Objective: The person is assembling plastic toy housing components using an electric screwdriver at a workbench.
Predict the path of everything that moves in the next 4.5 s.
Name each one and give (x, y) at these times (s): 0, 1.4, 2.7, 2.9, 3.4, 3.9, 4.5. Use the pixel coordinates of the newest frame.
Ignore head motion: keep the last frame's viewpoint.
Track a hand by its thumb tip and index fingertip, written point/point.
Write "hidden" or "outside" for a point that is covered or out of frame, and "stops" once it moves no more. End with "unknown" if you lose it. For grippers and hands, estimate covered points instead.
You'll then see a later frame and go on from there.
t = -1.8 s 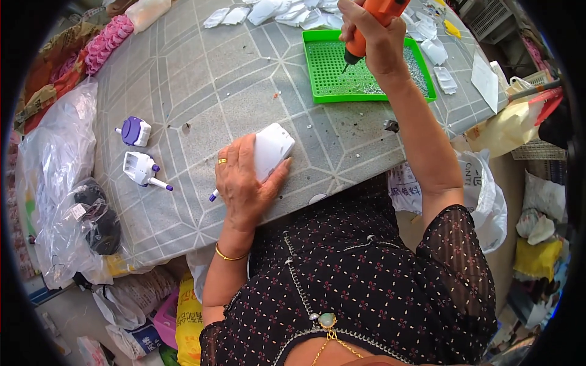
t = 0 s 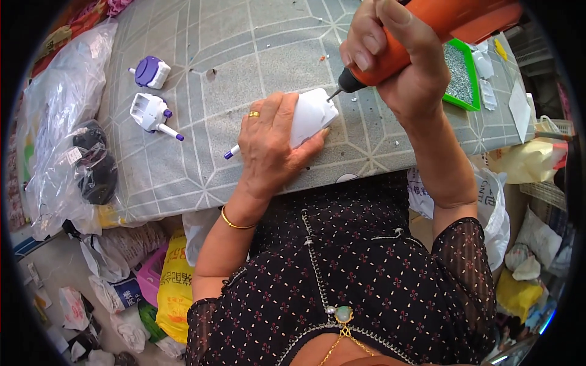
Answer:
orange electric screwdriver: (412, 38) (397, 37) outside outside (518, 72) stops
white and purple toy housing: (300, 119) (304, 118) (224, 135) (187, 227) hidden hidden hidden
white and purple toy housing: (151, 72) (151, 72) (151, 72) (151, 72) (151, 72) (157, 85) (248, 139)
left hand: (319, 133)/(297, 95) (321, 132)/(298, 95) (250, 154)/(217, 124) (205, 228)/(178, 212) (227, 229)/(213, 221) (180, 192)/(179, 165) (211, 137)/(236, 111)
right hand: outside/(385, 16) (342, 12)/(366, 28) outside outside (172, 72)/(170, 44) (149, 67)/(153, 81) outside

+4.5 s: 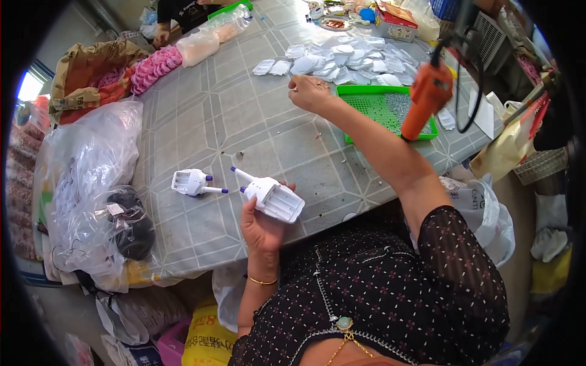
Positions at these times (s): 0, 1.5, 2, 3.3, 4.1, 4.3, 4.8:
orange electric screwdriver: (425, 101) (425, 101) (425, 101) (425, 101) (370, 59) (351, 59) (379, 75)
white and purple toy housing: (275, 199) (274, 201) (272, 205) (274, 193) (299, 180) (305, 176) (310, 178)
white plastic battery cover: hidden (275, 202) (280, 215) (284, 197) (308, 176) (314, 171) (317, 171)
left hand: (249, 198)/(264, 180) (245, 198)/(273, 177) (243, 200)/(268, 181) (254, 198)/(266, 180) (310, 195)/(289, 168) (317, 190)/(294, 163) (325, 187)/(303, 160)
right hand: (291, 91)/(292, 88) (298, 213)/(273, 195) (304, 226)/(279, 211) (299, 212)/(279, 189) (360, 61)/(375, 50) (336, 50)/(345, 43) (353, 65)/(359, 59)

